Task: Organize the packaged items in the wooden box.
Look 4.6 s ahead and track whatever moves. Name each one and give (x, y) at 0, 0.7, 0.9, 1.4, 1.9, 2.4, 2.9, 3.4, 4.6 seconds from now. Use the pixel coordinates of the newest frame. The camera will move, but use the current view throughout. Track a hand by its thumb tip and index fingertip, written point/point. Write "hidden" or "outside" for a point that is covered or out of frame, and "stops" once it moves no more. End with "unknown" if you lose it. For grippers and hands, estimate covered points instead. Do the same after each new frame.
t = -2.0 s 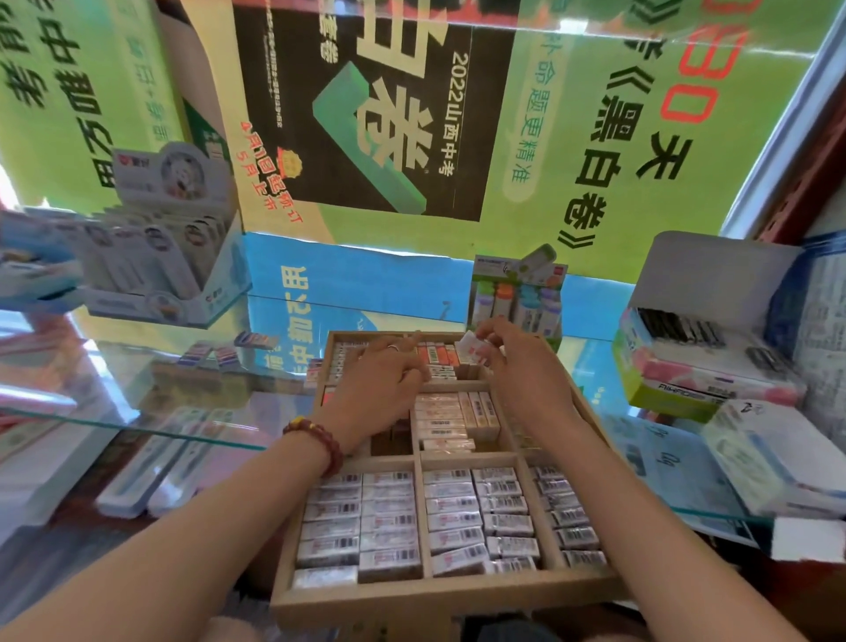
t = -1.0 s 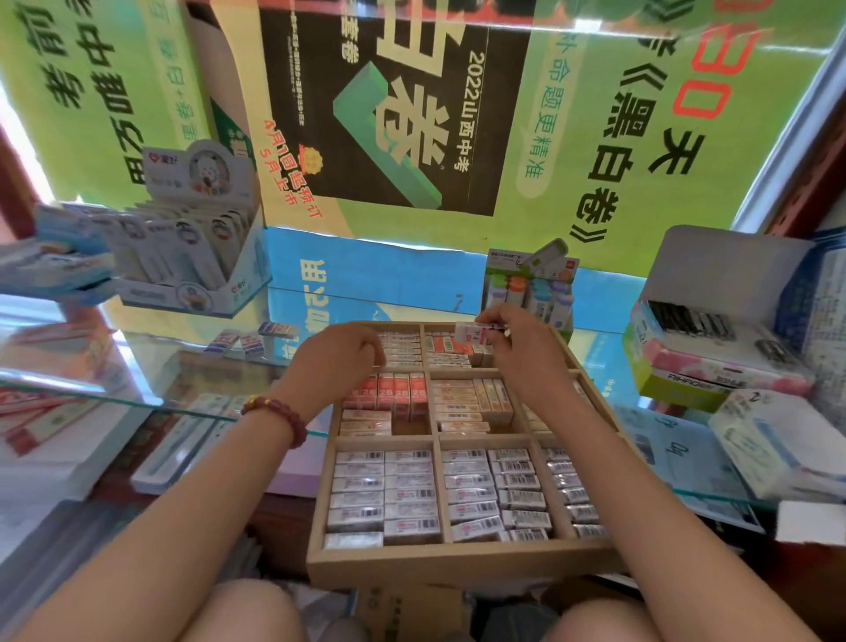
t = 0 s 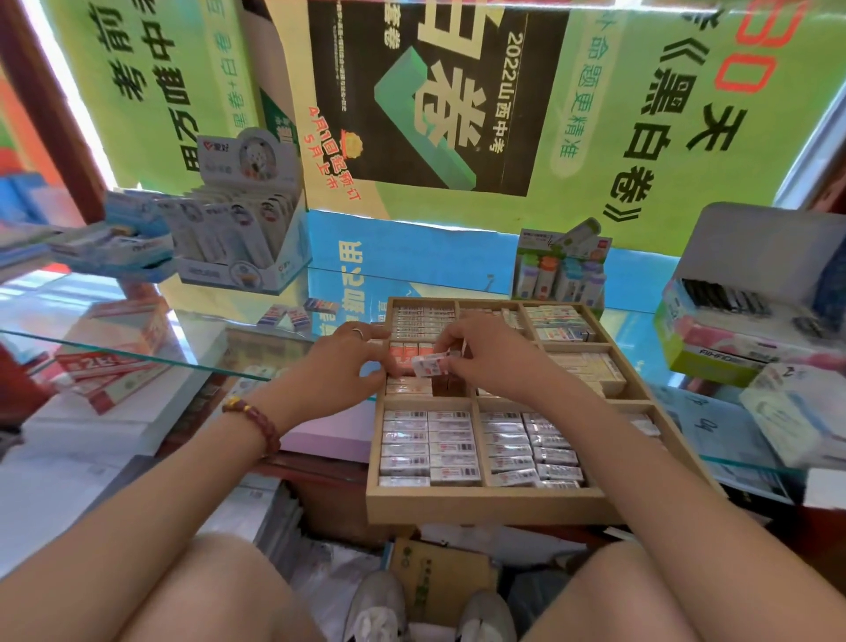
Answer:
white wrapped eraser with blue and red label: (431, 365) (418, 370) (417, 371) (412, 372) (421, 326) (511, 422) (485, 433) (435, 477) (453, 484)
left hand: (385, 368)/(401, 371) (381, 371)/(402, 380) (385, 372)/(403, 380) (389, 373)/(399, 356) (397, 371)/(400, 367) (430, 452)/(440, 434) (423, 472)/(447, 456) (411, 475)/(443, 449) (303, 324)/(295, 310)
right hand: (439, 354)/(433, 349) (429, 355)/(421, 351) (431, 364)/(425, 359) (429, 367)/(422, 363) (439, 315)/(420, 305) (517, 421)/(516, 416) (494, 430)/(490, 423) (441, 475)/(430, 470) (439, 371)/(417, 397)

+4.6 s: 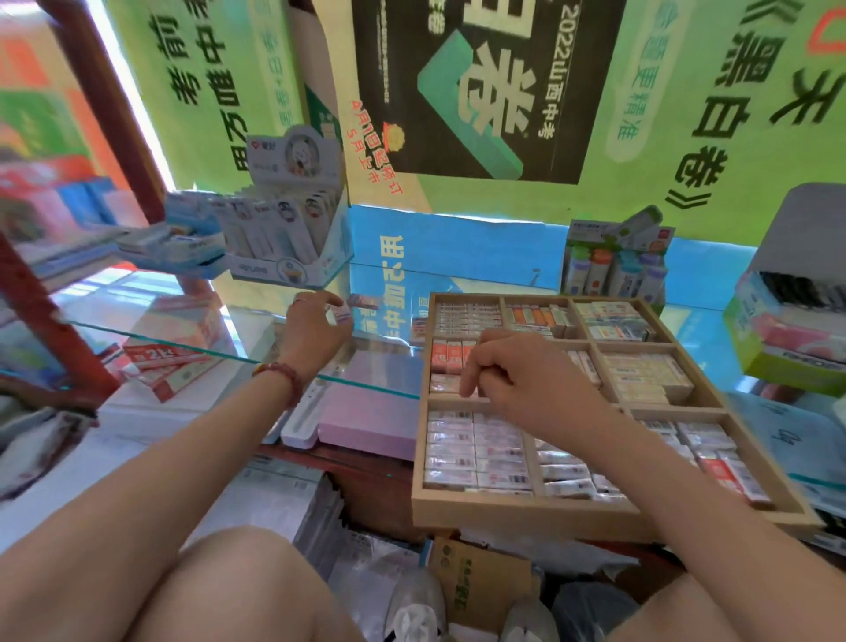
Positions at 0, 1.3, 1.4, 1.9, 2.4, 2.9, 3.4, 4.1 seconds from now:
white wrapped eraser with blue and red label: (338, 315) (506, 306) (552, 329) (651, 437) (641, 480) (650, 425) (616, 455) (566, 482)
left hand: (346, 320)/(339, 306) (528, 264)/(506, 280) (580, 286)/(558, 308) (584, 427)/(580, 430) (582, 484)/(606, 463) (620, 490)/(601, 454) (586, 487)/(579, 454) (579, 471)/(582, 451)
right hand: (487, 372)/(464, 398) (506, 335)/(512, 265) (556, 331)/(566, 277) (660, 437)/(669, 424) (650, 466)/(640, 461) (658, 414)/(656, 414) (635, 461)/(634, 448) (574, 484)/(581, 472)

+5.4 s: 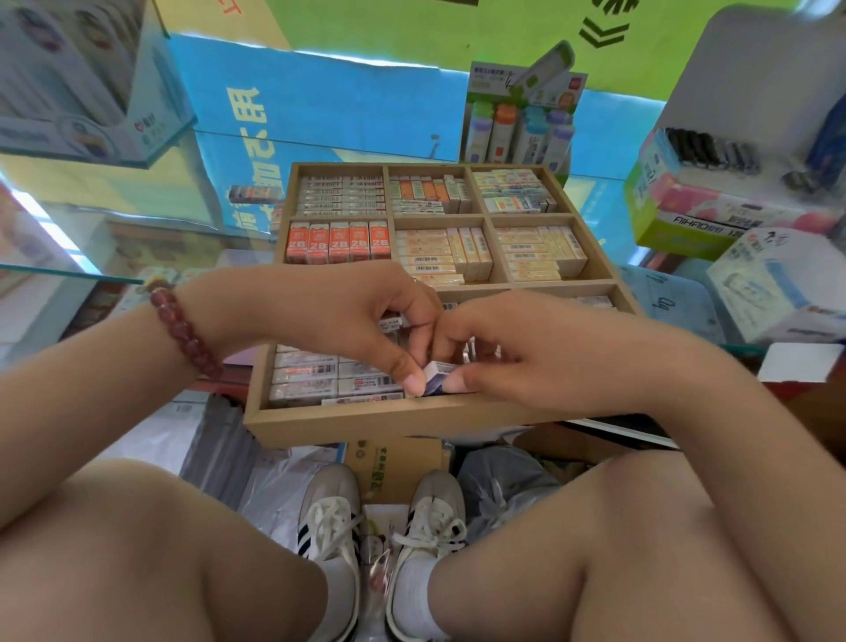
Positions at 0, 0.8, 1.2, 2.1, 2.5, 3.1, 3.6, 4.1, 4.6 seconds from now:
white wrapped eraser with blue and red label: (443, 377) (425, 389) (434, 378) (436, 380) (430, 378) (428, 375) (448, 376) stops
white wrapped eraser with blue and red label: (391, 324) (389, 324) (388, 326) hidden hidden hidden hidden (512, 198) (563, 229)
left hand: (434, 390)/(427, 378) (423, 376)/(444, 365) (419, 419)/(439, 368) (422, 418)/(424, 356) (421, 412)/(414, 353) (423, 412)/(413, 350) (452, 371)/(446, 330) (525, 191)/(548, 164) (553, 234)/(585, 182)
right hand: (435, 377)/(432, 384) (426, 390)/(439, 389) (426, 372)/(416, 373) (427, 372)/(419, 381) (424, 379)/(449, 372) (421, 369)/(453, 363) (433, 310)/(460, 315) (500, 238)/(517, 229) (588, 218)/(601, 215)

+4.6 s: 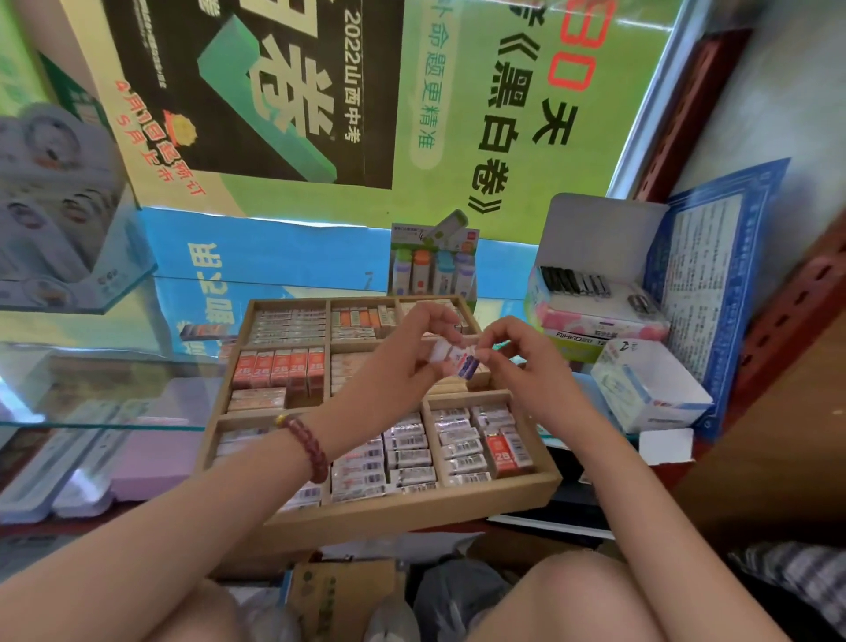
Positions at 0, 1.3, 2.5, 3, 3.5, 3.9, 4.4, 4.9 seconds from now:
white wrapped eraser with blue and red label: (455, 359) (483, 351) (513, 416) (494, 422) (482, 417) (480, 423) (477, 431) (477, 430)
left hand: (449, 362)/(462, 326) (397, 383)/(449, 384) (442, 419)/(480, 419) (437, 414)/(476, 419) (438, 404)/(451, 430) (434, 402)/(452, 427) (428, 406)/(456, 423) (422, 412)/(457, 422)
right hand: (474, 348)/(480, 348) (469, 351)/(473, 347) (494, 402)/(500, 388) (474, 409)/(478, 392) (467, 415)/(468, 391) (465, 410)/(470, 421) (487, 444)/(488, 447) (487, 446)/(479, 443)

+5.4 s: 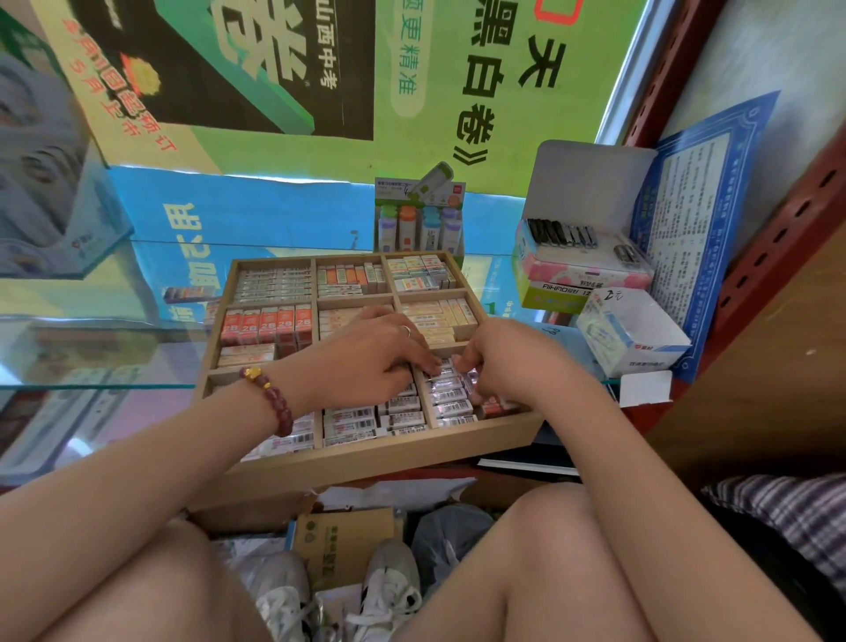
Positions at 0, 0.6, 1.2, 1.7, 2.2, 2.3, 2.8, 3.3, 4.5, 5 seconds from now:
white wrapped eraser with blue and red label: (468, 380) (459, 380) (449, 379) stops
white wrapped eraser with blue and red label: (213, 312) (213, 312) (213, 312) (201, 292) (187, 302) (169, 287) (261, 284) (316, 273) (258, 330) (253, 340)
white wrapped eraser with blue and red label: (189, 294) (190, 295) (190, 295) hidden hidden hidden hidden hidden hidden (185, 352)
left hand: (405, 365)/(444, 370) (181, 317)/(218, 300) (189, 296)/(190, 287) (201, 299)/(198, 305) (180, 327)/(188, 309) (147, 315)/(168, 296) (224, 312)/(248, 264) (218, 356)/(259, 341) (207, 353)/(245, 350) (206, 356)/(230, 361)
right hand: (472, 398)/(456, 363) (391, 318)/(381, 320) (299, 322)/(289, 335) (283, 314)/(265, 327) (285, 299)/(272, 310) (261, 294)/(258, 287) (259, 273)/(252, 260) (327, 261)/(329, 255) (267, 310)/(255, 305) (279, 327)/(269, 327)

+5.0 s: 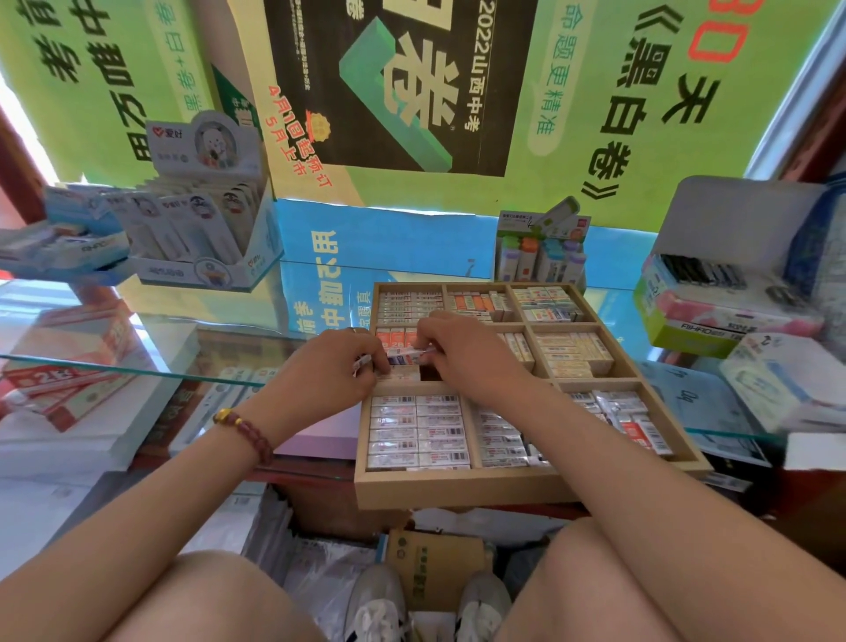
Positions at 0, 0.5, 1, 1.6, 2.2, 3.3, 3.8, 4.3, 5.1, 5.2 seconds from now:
white wrapped eraser with blue and red label: (406, 357) (404, 357) (413, 298) (393, 296) hidden (398, 289) stops
white wrapped eraser with blue and red label: (361, 364) (365, 362) (347, 336) (347, 316) (373, 285) (397, 296) stops
left hand: (368, 368)/(388, 375) (371, 365)/(391, 371) (354, 340)/(376, 339) (357, 314)/(376, 310) (387, 287)/(343, 237) (382, 325)/(395, 308) (426, 313)/(426, 309) (458, 302)/(459, 301) (459, 321)/(475, 311) (457, 323)/(474, 312)
right hand: (428, 348)/(418, 346) (435, 354)/(417, 343) (424, 301)/(432, 305) (395, 289)/(404, 302) (378, 277)/(369, 274) (396, 309)/(403, 281) (530, 295)/(513, 300) (487, 306)/(493, 288) (505, 298)/(503, 289) (503, 294)/(503, 287)

